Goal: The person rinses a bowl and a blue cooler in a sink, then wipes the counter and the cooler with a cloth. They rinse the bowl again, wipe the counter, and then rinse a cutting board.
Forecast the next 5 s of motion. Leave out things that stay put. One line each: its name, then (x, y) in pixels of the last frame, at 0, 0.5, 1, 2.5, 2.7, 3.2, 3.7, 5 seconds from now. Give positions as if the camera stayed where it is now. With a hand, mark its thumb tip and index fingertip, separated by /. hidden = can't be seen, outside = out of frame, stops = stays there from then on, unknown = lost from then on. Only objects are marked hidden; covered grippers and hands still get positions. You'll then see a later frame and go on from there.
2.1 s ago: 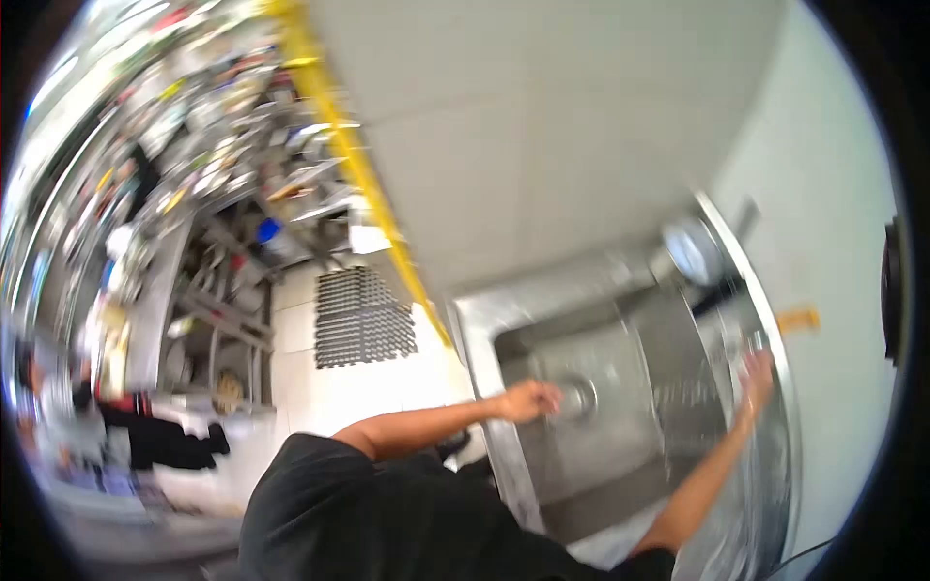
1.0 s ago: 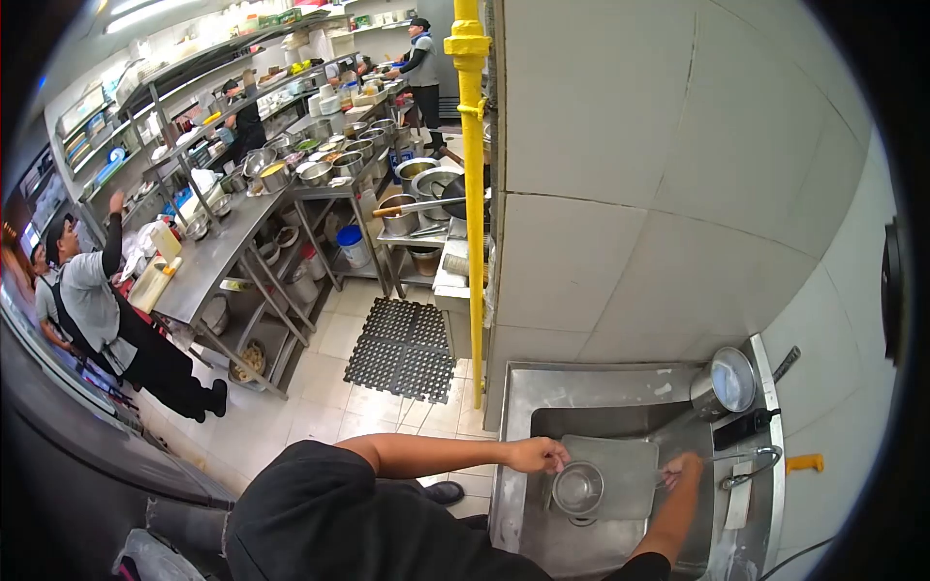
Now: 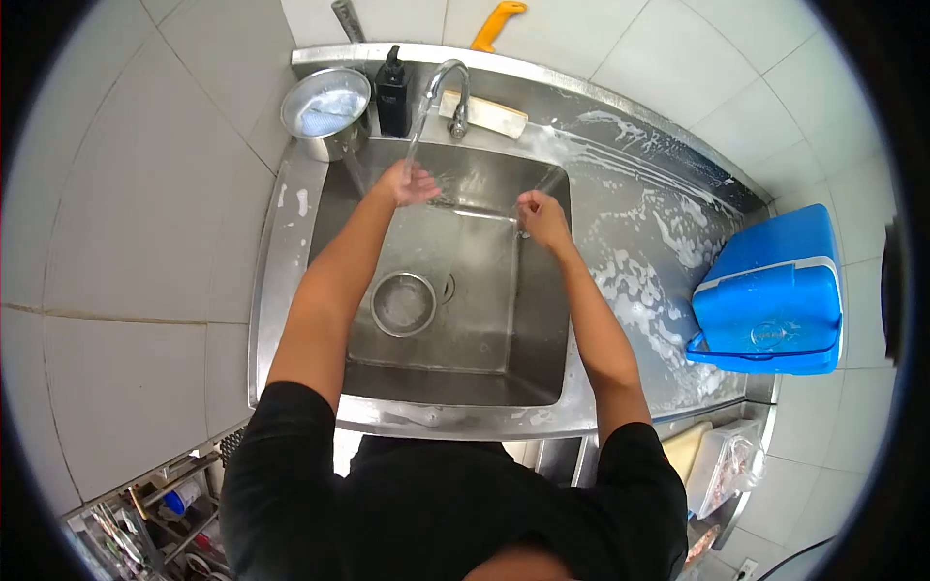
small steel bowl: (404, 304) (404, 304) (404, 304) (408, 246) (402, 288) (430, 264) (530, 217) (658, 155)
left hand: (415, 162)/(428, 173) (395, 200)/(391, 202) (416, 229)/(451, 233) (341, 339)/(344, 333) (357, 338)/(354, 326) (397, 287)/(396, 285) (471, 218)/(481, 228) (410, 344)/(415, 332)
right hand: (520, 208)/(520, 206) (408, 144)/(404, 145) (378, 167)/(372, 169) (424, 247)/(424, 245) (423, 278)/(422, 283) (458, 256)/(462, 250) (518, 264)/(530, 247) (666, 161)/(658, 165)

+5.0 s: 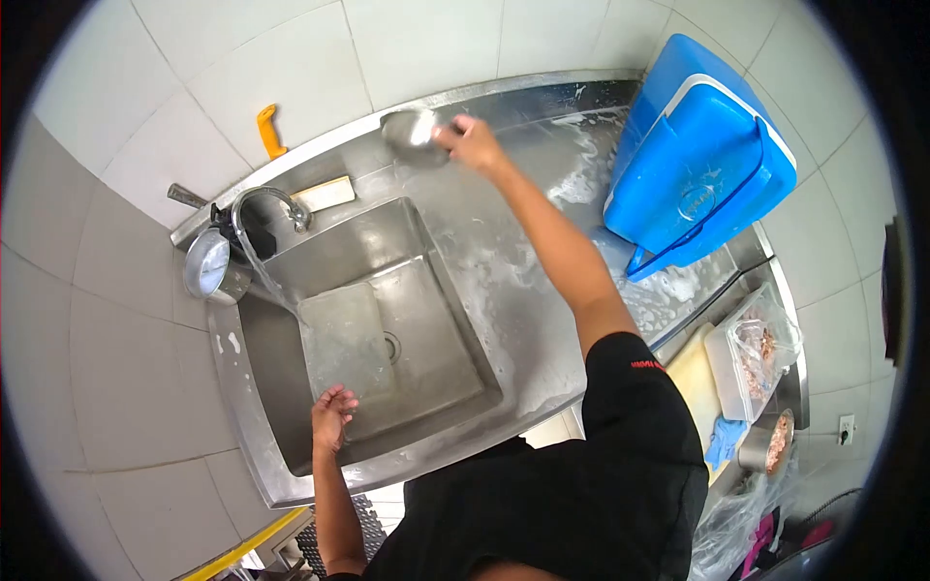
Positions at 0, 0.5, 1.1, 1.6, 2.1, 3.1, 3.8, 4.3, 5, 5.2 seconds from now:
small steel bowl: (414, 135) (424, 125) (339, 351) (335, 331) (435, 117) (318, 329) (330, 366) stops
blue cooler with hinged lid: (696, 157) (696, 157) (696, 157) (696, 157) (696, 157) (696, 157) (696, 157) (695, 148) (561, 117) (537, 119)
left hand: (339, 398)/(343, 387) (324, 416)/(334, 410) (312, 459)/(307, 448) (301, 456)/(302, 447) (321, 400)/(321, 393) (255, 294)/(259, 285) (300, 297)/(308, 294) (294, 308)/(300, 306) (279, 292)/(288, 286) (285, 286)/(294, 279)
right hand: (432, 132)/(441, 136) (468, 114)/(464, 124) (348, 367)/(351, 351) (348, 356)/(351, 352) (445, 133)/(457, 132) (329, 331)/(335, 315) (540, 244)/(544, 241) (669, 135)/(668, 158) (381, 124)/(388, 136) (338, 153)/(349, 164)

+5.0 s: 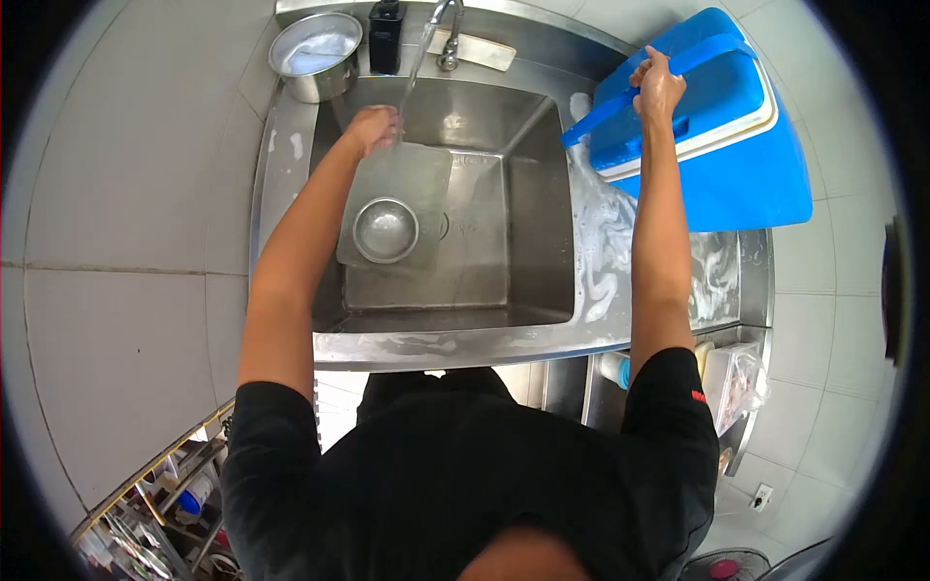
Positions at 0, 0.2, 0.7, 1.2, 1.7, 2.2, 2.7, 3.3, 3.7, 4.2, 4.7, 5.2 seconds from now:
small steel bowl: (385, 229) (385, 229) (385, 229) (385, 229) (385, 229) (387, 194) (381, 226) (582, 112) hidden (850, 121) (803, 77) (791, 89)
blue cooler with hinged lid: (697, 128) (686, 118) (676, 115) (669, 122) stops
left hand: (393, 112)/(400, 113) (404, 110)/(411, 109) (386, 136)/(396, 132) (377, 188)/(381, 186) (373, 225)/(376, 218) (345, 257)/(349, 246) (354, 276)/(361, 266) (371, 162)/(375, 146) (594, 15)/outside (765, 73)/(738, 49) (758, 70)/(751, 56) (756, 66)/(733, 48)
right hand: (649, 49)/(650, 61) (624, 41)/(628, 56) (588, 102)/(624, 97) (434, 183)/(443, 196) (418, 193)/(427, 190) (400, 179)/(405, 177) (406, 222)/(412, 222) (541, 101)/(535, 103) (772, 34)/(756, 32) (827, 101)/(817, 104) (800, 72)/(805, 77) (820, 75)/(814, 77)

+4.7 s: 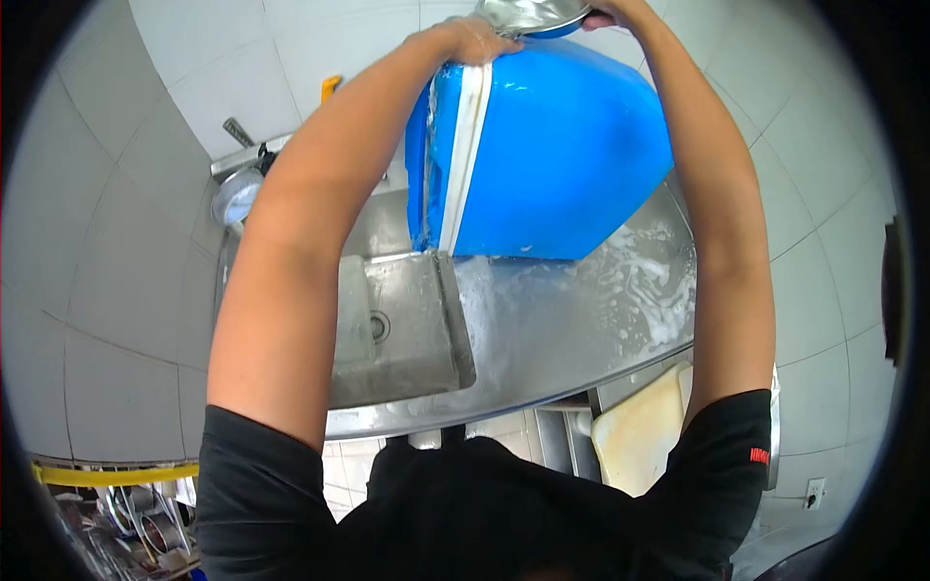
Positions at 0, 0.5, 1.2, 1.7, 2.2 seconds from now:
small steel bowl: (535, 12) (527, 38) hidden hidden hidden
blue cooler with hinged lid: (533, 151) (535, 151) (555, 152) (556, 158) (549, 153)
left hand: (516, 50)/(520, 40) (485, 52)/(485, 50) (440, 165)/(429, 123) (435, 160)/(427, 113) (428, 149)/(425, 105)
right hand: (584, 10)/(594, 9) outside (570, 25)/(566, 30) (568, 21)/(566, 37) (548, 28)/(562, 34)

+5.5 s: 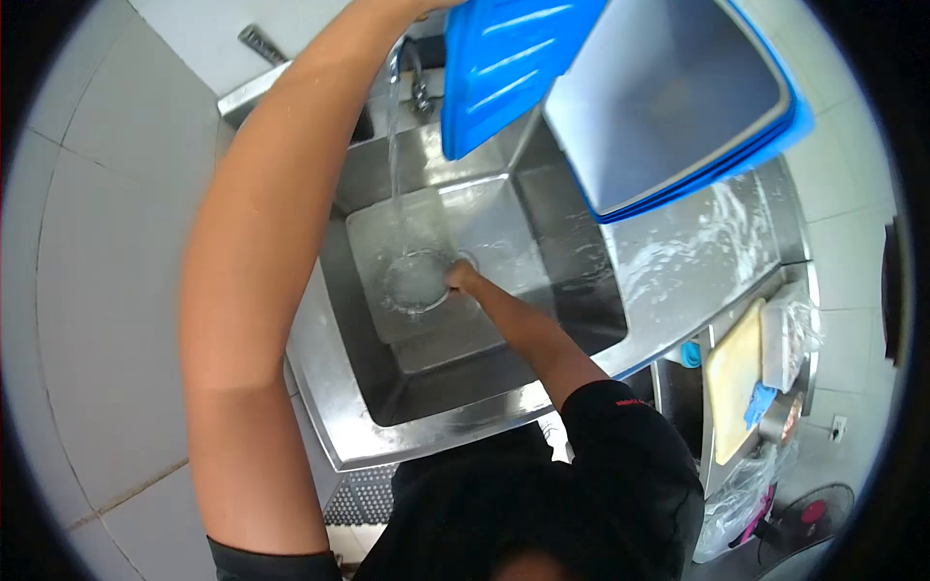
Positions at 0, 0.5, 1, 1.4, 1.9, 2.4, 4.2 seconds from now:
small steel bowl: (417, 280) (525, 147) hidden hidden hidden outside hidden
blue cooler with hinged lid: (647, 94) (688, 86) (685, 101) (662, 86) (650, 81) (678, 98) hidden
right hand: (443, 278)/(446, 282) (593, 161)/(580, 170) unknown

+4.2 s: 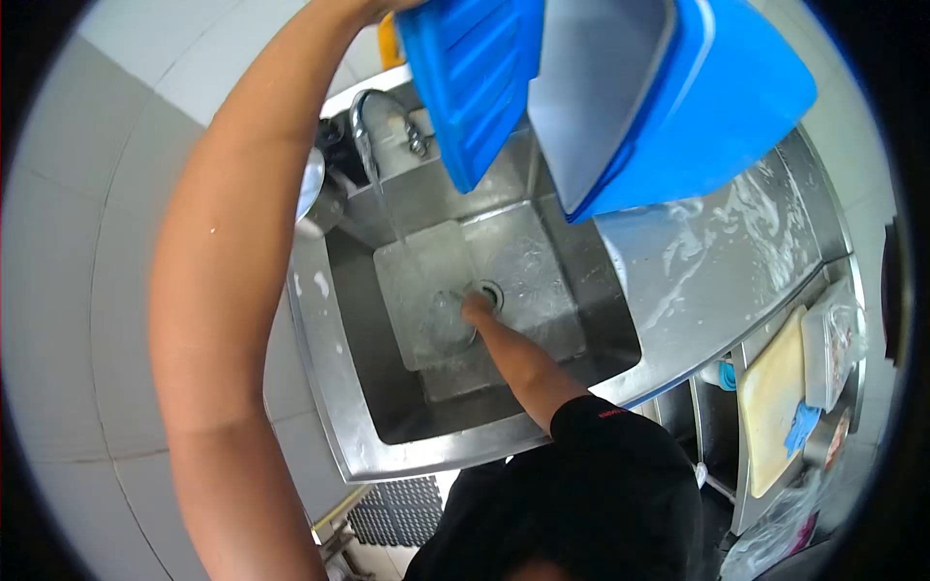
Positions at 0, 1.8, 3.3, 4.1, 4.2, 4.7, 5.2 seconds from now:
small steel bowl: hidden (601, 150) (454, 295) (705, 285) (736, 279) (826, 228) (867, 243)

